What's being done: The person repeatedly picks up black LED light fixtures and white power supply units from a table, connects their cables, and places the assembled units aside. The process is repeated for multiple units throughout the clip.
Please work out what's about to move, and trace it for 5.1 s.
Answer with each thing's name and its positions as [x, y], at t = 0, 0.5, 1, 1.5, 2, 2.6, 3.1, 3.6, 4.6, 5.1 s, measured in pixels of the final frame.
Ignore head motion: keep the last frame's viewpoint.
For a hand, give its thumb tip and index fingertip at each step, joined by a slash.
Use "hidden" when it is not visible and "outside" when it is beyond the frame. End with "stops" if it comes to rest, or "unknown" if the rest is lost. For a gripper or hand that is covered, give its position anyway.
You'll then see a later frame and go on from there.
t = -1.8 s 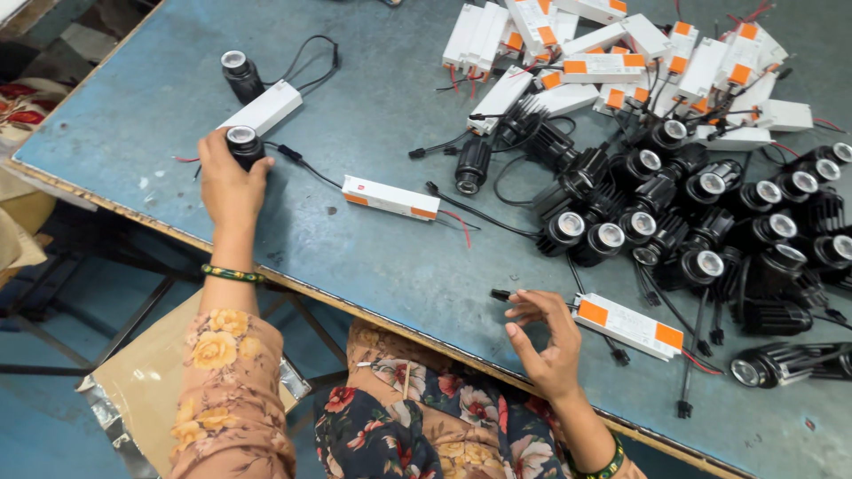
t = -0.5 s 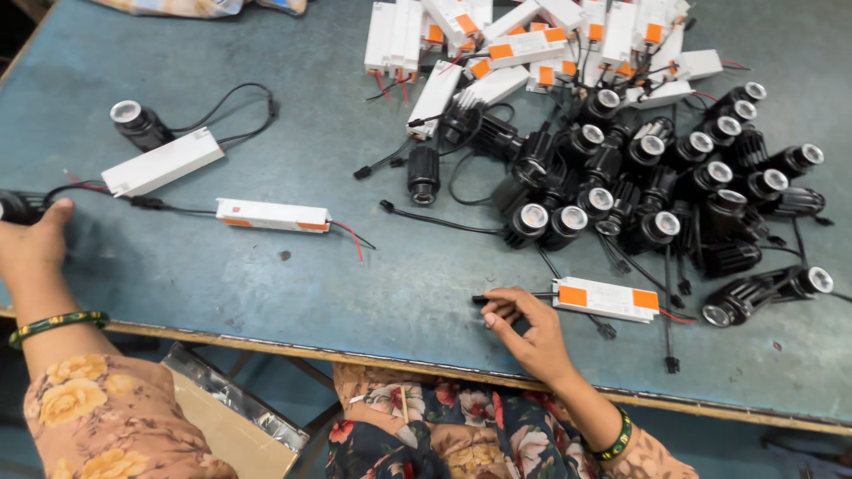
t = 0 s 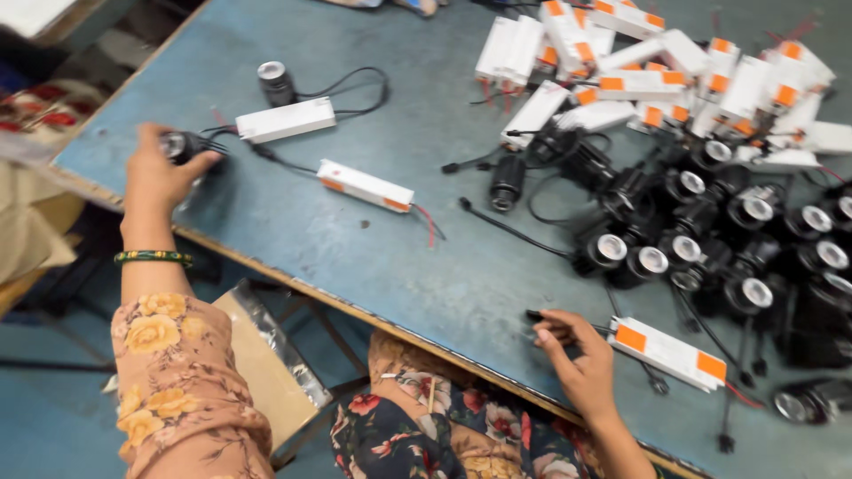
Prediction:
black LED light fixture: [189, 150] [170, 141] [176, 141] [172, 139] [212, 119] [248, 103] stops
black LED light fixture: [507, 181] [507, 181] [507, 181] [507, 181] [507, 181] [507, 181] [507, 181] [507, 181] [500, 220] [453, 244]
left hand: [215, 158]/[169, 136] [178, 159]/[186, 130] [216, 172]/[148, 91] [207, 158]/[115, 102] [227, 133]/[189, 94] [253, 137]/[184, 96] [468, 213]/[475, 196] [482, 241]/[476, 232] [488, 235]/[488, 195] [415, 262]/[450, 229]

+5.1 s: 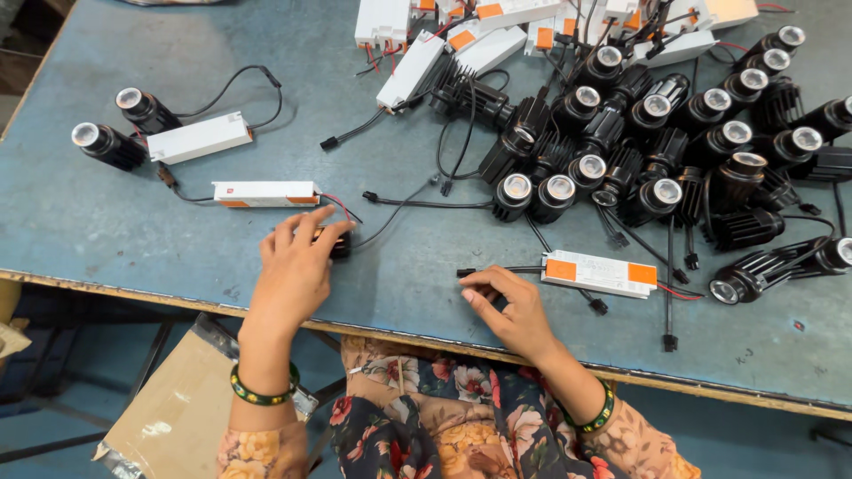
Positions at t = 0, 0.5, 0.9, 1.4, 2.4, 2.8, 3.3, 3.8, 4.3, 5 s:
black LED light fixture: [330, 243] [317, 238] [317, 238] [313, 249] [302, 260] [306, 259] stops
left hand: [327, 263]/[349, 221] [448, 202]/[440, 171] [458, 280]/[458, 270] [444, 281]/[447, 278] [448, 296]/[448, 287] [451, 294]/[455, 282] [448, 293]/[456, 284] [450, 294]/[456, 284] [452, 294]/[457, 284] [450, 309]/[454, 285]
right hand: [467, 295]/[464, 283] [505, 277]/[507, 263] [486, 289]/[486, 275] [486, 293]/[488, 282] stops

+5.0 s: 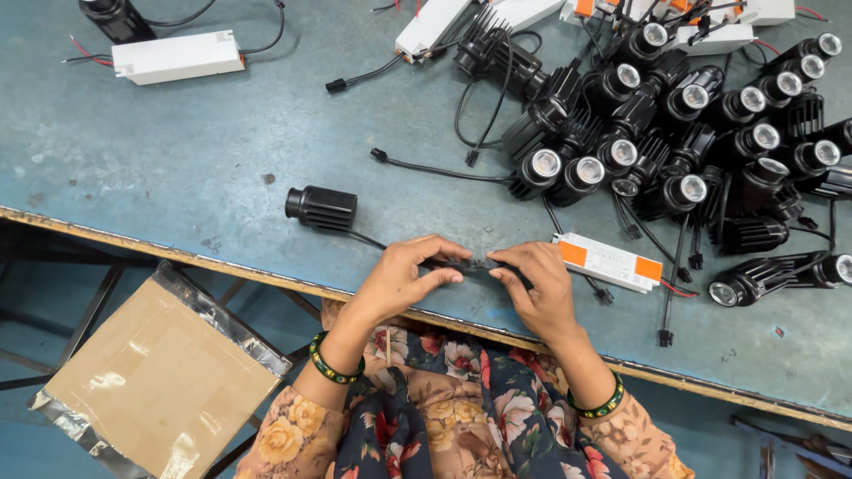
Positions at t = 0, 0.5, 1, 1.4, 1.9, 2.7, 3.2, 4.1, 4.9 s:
black LED light fixture: [322, 208] [322, 206] [325, 207] [326, 207] [323, 208] [333, 213] [446, 281] [421, 287] [74, 70]
white and orange power supply: [607, 262] [609, 262] [610, 262] [610, 261] [604, 258] [585, 254] [462, 244] [455, 256] [47, 44]
left hand: [459, 277]/[465, 254] [460, 269]/[457, 259] [464, 273]/[460, 264] [465, 272]/[461, 262] [395, 246]/[383, 221] [362, 217]/[318, 175] [459, 306]/[458, 253] [437, 306]/[442, 271] [129, 67]/[39, 64]
right hand: [492, 271]/[494, 254] [492, 271]/[496, 258] [492, 274]/[496, 263] [492, 274]/[496, 261] [544, 269]/[561, 247] [589, 272]/[604, 246] [471, 264]/[482, 232] [465, 276]/[484, 238] [493, 249]/[501, 223]

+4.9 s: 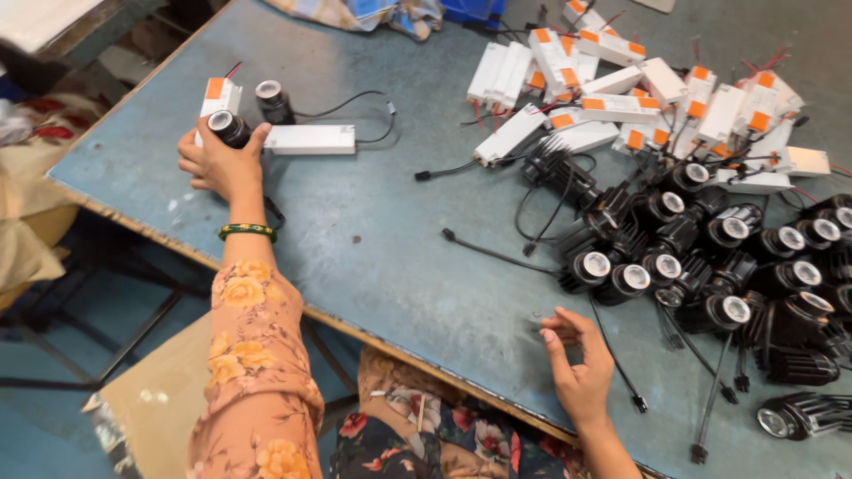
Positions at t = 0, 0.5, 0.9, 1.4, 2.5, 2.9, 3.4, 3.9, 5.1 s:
black LED light fixture: [229, 129] [239, 120] [244, 136] [302, 139] stops
white and orange power supply: [217, 109] [242, 93] [254, 106] stops
white and orange power supply: [511, 134] [511, 134] [511, 134] [511, 134] [479, 147] [416, 214] [451, 233] [449, 242] [456, 246]
left hand: [266, 131]/[205, 121] [255, 131]/[213, 115] [266, 152]/[219, 127] [329, 150]/[297, 125] [451, 175]/[440, 156] [407, 262]/[392, 240] [493, 328]/[506, 304] [513, 338]/[518, 323] [523, 342]/[517, 329]
right hand: [546, 331]/[557, 308] [548, 333]/[556, 312] [543, 330]/[549, 310] [542, 321]/[548, 304] [535, 326]/[535, 319] [534, 330]/[536, 321] [651, 384]/[665, 365] [550, 365]/[553, 341] [542, 345]/[553, 336]

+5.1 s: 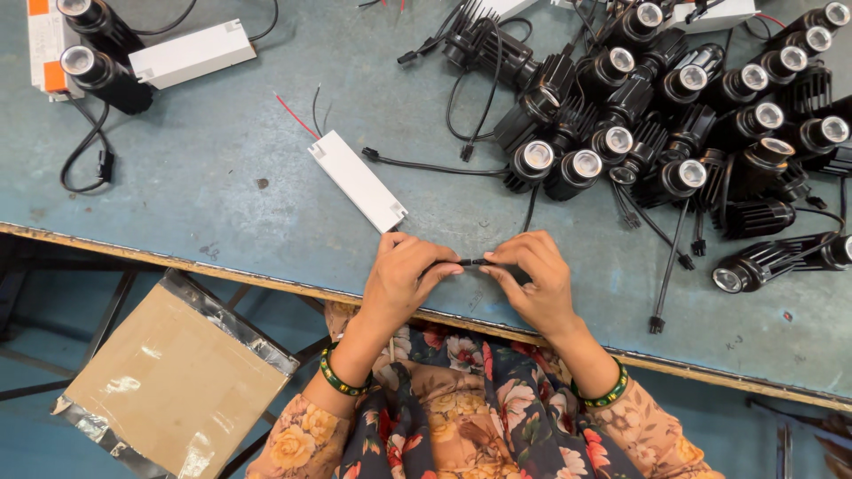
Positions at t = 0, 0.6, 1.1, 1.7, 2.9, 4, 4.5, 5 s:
white and orange power supply: [358, 181] [358, 188] [358, 192] [355, 195] [352, 196] [365, 208] [416, 234] [453, 251]
black LED light fixture: [574, 173] [574, 173] [574, 173] [574, 173] [574, 173] [571, 199] [489, 234] [497, 253]
left hand: [460, 270]/[452, 258] [462, 268]/[459, 262] [464, 264]/[463, 265] [461, 266]/[457, 243] [373, 216]/[338, 186] [379, 234]/[377, 191] [436, 237]/[413, 205] [475, 269]/[468, 207]
right hand: [484, 268]/[493, 256] [483, 273]/[487, 257] [480, 273]/[484, 259] [476, 274]/[481, 257] [526, 241]/[552, 203] [544, 216]/[577, 170] [482, 257]/[501, 202] [480, 259]/[486, 214]

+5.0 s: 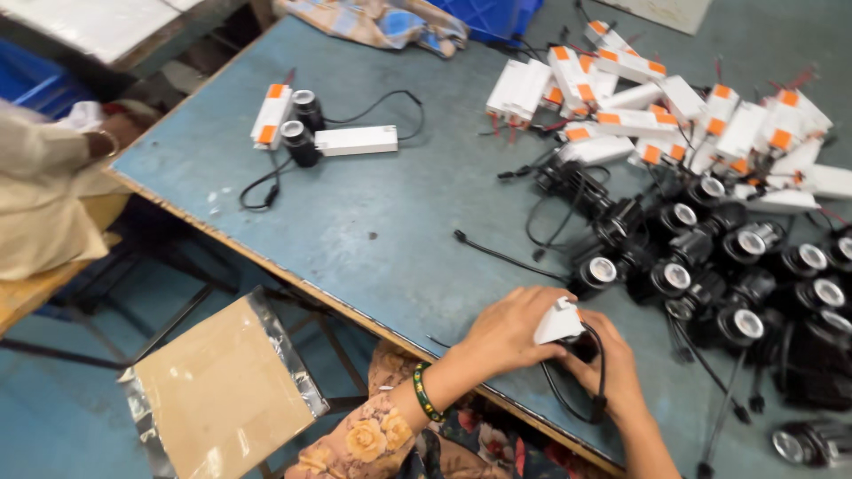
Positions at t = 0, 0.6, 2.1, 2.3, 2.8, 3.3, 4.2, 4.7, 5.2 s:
white and orange power supply: [559, 323] [351, 196] [263, 138] [255, 128] [238, 136] [238, 100] [297, 137] stops
black LED light fixture: [580, 346] [368, 196] [286, 142] [290, 128] [285, 121] stops
left hand: [559, 353]/[567, 298] [379, 202]/[340, 175] [287, 144]/[229, 117] [286, 130]/[236, 109] [245, 166]/[208, 146] [242, 128]/[221, 102] [464, 235]/[468, 218] [478, 294]/[474, 285] [482, 210]/[475, 206]
right hand: [555, 351]/[571, 312] [585, 372]/[594, 351] [592, 373]/[595, 360] [593, 367]/[597, 354] [580, 362]/[583, 347] [585, 362]/[588, 348] [579, 359]/[582, 345] [550, 341]/[558, 312] [482, 319]/[481, 307]

